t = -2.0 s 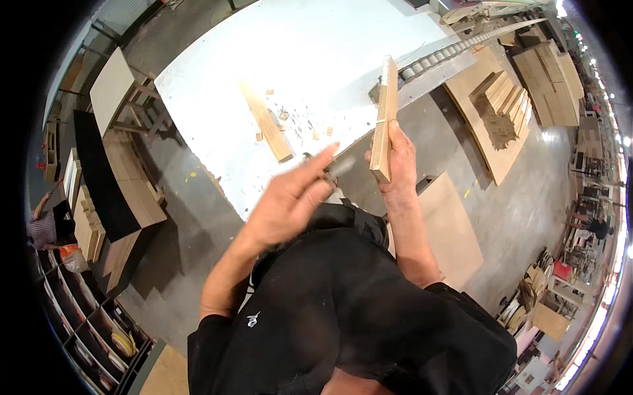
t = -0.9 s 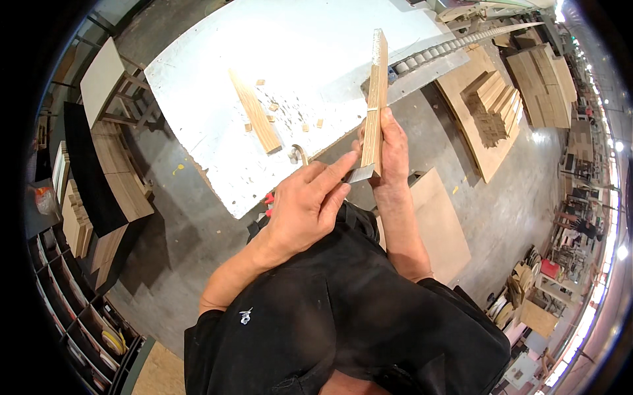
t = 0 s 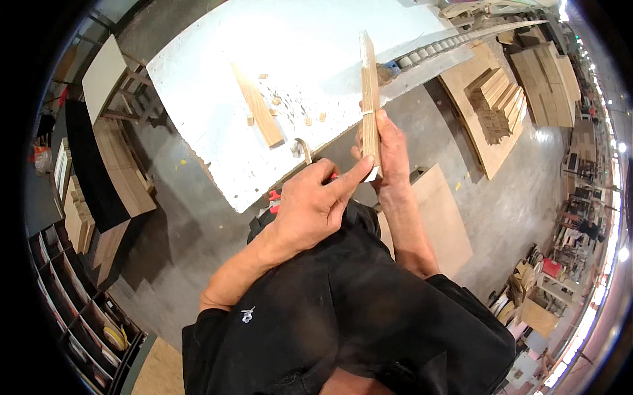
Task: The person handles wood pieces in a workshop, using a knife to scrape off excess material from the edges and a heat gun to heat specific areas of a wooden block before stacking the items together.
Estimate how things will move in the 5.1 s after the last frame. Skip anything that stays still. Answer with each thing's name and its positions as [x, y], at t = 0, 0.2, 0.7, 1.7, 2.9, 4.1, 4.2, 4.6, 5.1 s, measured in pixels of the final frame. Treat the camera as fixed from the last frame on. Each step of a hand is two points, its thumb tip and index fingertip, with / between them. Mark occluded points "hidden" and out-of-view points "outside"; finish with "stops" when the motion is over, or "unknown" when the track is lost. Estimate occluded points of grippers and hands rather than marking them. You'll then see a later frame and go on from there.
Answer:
wooden strip with white glued edge: [371, 111] [361, 109] [355, 120] [351, 130] [348, 119] [354, 149] [354, 140] [349, 127] [344, 129]
red and black utility knife: [338, 179] [335, 167] [321, 174] [337, 157] [323, 183] hidden hidden [335, 186] [341, 192]
left hand: [343, 189]/[369, 161] [335, 186]/[368, 158] [326, 178]/[353, 156] [355, 167]/[341, 158] [332, 190]/[337, 162] [290, 140]/[297, 115] [312, 161]/[313, 132] [336, 196]/[339, 178] [338, 202]/[341, 183]
right hand: [385, 110]/[363, 106] [373, 114]/[353, 116] [360, 123]/[342, 123] [358, 128]/[341, 134] [355, 118]/[338, 126] [361, 149]/[343, 155] [367, 138]/[348, 147] [361, 128]/[339, 130] [360, 125]/[343, 137]

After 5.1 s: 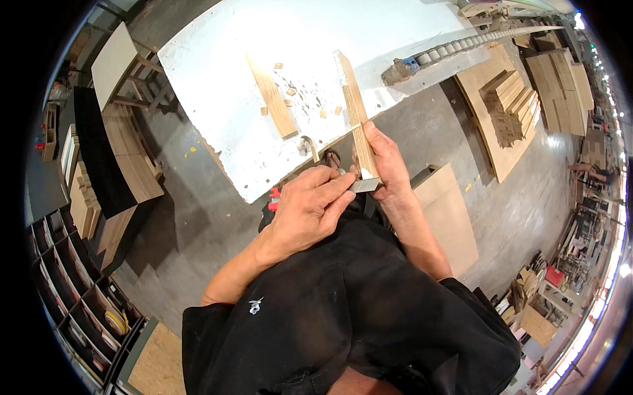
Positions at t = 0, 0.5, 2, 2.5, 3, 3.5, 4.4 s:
wooden strip with white glued edge: [358, 124] [354, 130] [353, 134] [349, 129] [340, 142] [338, 147] [363, 149]
red and black utility knife: [352, 188] [346, 195] [342, 198] [328, 182] [313, 169] [306, 170] [319, 127]
left hand: [349, 197]/[353, 179] [348, 201]/[353, 181] [348, 200]/[350, 184] [338, 195]/[364, 170] [325, 175]/[344, 153] [331, 177]/[337, 151] [371, 112]/[375, 133]
right hand: [374, 121]/[356, 132] [371, 127]/[353, 139] [369, 142]/[349, 150] [364, 137]/[340, 140] [354, 139]/[333, 147] [350, 144]/[336, 153] [386, 92]/[380, 85]

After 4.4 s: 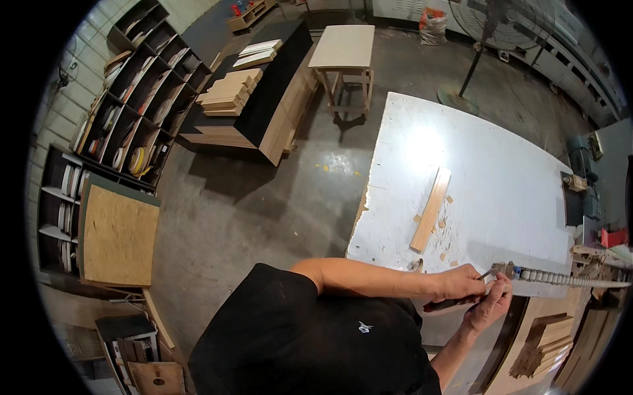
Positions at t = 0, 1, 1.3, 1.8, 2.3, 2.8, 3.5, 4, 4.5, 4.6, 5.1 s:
wooden strip with white glued edge: [457, 302] [450, 322] [457, 319] [463, 329] [456, 314] [458, 312] [451, 319] [433, 286] [370, 237] [365, 234] [365, 203]
light wooden strip: [431, 209] [431, 209] [431, 209] [431, 209] [431, 209] [431, 209] [431, 209] [431, 209] [436, 209] [432, 207] [416, 197]
red and black utility knife: [480, 279] [452, 297] [424, 318] [421, 240] [435, 251] [449, 237] stops
left hand: [485, 288]/[476, 300] [471, 299]/[462, 302] [447, 316]/[435, 319] [456, 236]/[446, 242] [464, 255]/[450, 249] [466, 307]/[450, 315] [391, 313]/[373, 308] [425, 296]/[431, 290] [379, 228]/[378, 235] [373, 225]/[373, 232] [372, 191]/[376, 201]
right hand: [501, 284]/[498, 275] [494, 290]/[478, 291] [498, 313]/[488, 309] [514, 321]/[506, 320] [509, 297]/[498, 298] [511, 291]/[498, 289] [498, 313]/[492, 313] [487, 259]/[476, 265] [419, 215]/[442, 214] [421, 216]/[441, 216] [435, 215]/[408, 202]

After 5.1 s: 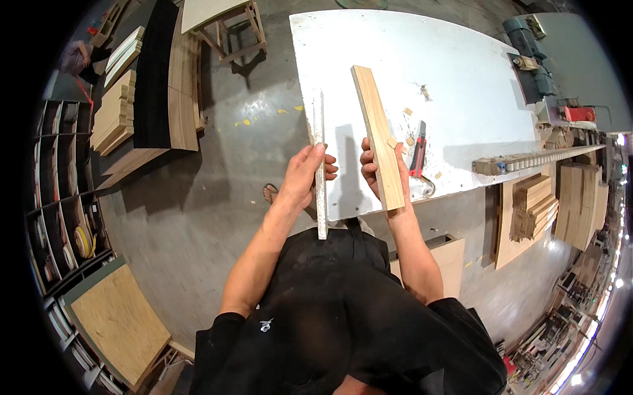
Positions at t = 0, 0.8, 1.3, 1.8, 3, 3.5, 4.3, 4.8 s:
wooden strip with white glued edge: [319, 163] [176, 125] [140, 85] [124, 67] [120, 70] [114, 69] stops
light wooden strip: [379, 136] [183, 116] [145, 78] [126, 64] [119, 68] [113, 66] stops
left hand: [321, 145]/[329, 152] [199, 111]/[211, 107] [164, 78]/[166, 78] [139, 61]/[140, 62] [131, 66]/[131, 78] [142, 72]/[144, 77] [154, 108]/[158, 113] [158, 99]/[162, 104]
right hand: [405, 144]/[367, 139] [215, 127]/[217, 118] [176, 94]/[181, 75] [151, 54]/[148, 48] [134, 44]/[133, 37] [130, 96]/[130, 84] [133, 93]/[126, 82] [130, 93]/[121, 82]

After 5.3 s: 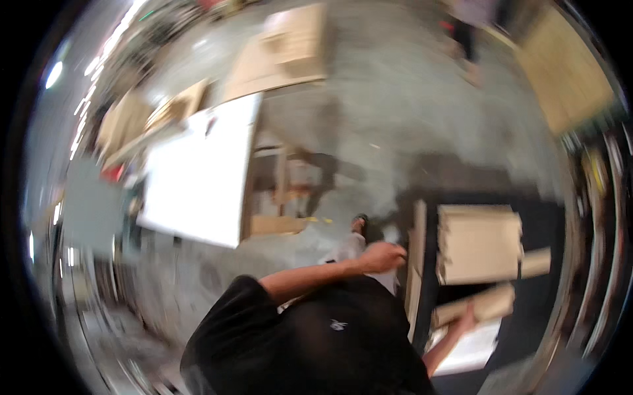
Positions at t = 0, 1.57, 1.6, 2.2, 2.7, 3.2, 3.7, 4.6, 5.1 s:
stack of wooden strips: [475, 307] [202, 203] [202, 205] [204, 204] [202, 198] [209, 208] [210, 207] [236, 135] [244, 163]
left hand: [398, 261]/[402, 257] [191, 210]/[183, 200] [194, 212]/[184, 200] [185, 212]/[188, 203] [195, 210]/[185, 191] [213, 222]/[208, 199] [205, 211]/[200, 196] [264, 267]/[262, 268] [225, 223]/[221, 220]
right hand: [471, 301]/[472, 304] [220, 218]/[206, 197] [222, 219]/[208, 198] [231, 188]/[249, 181] [224, 184]/[229, 176] [227, 201]/[237, 194] [228, 218]/[218, 191] [231, 183]/[255, 156] [239, 200]/[233, 167]

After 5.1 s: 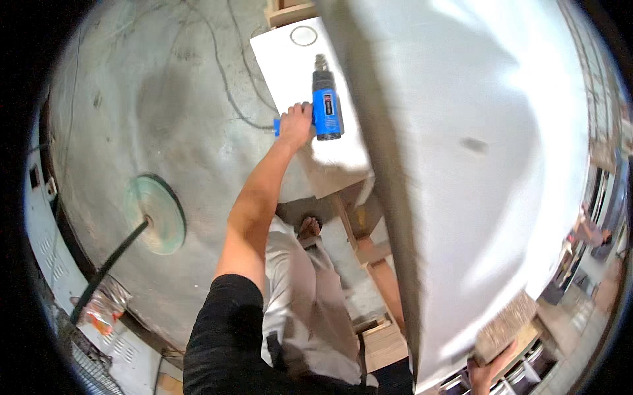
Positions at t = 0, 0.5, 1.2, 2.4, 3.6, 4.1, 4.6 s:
stack of wooden strips: [505, 327] [469, 279] [468, 240] [543, 316] stops
blue heat gun: [325, 102] [204, 286] hidden outside [518, 352] hidden hidden
left hand: [307, 125]/[307, 106] [216, 360]/[200, 333] unknown
right hand: [470, 359]/[509, 337] [464, 329]/[509, 305] [459, 300]/[518, 257] unknown

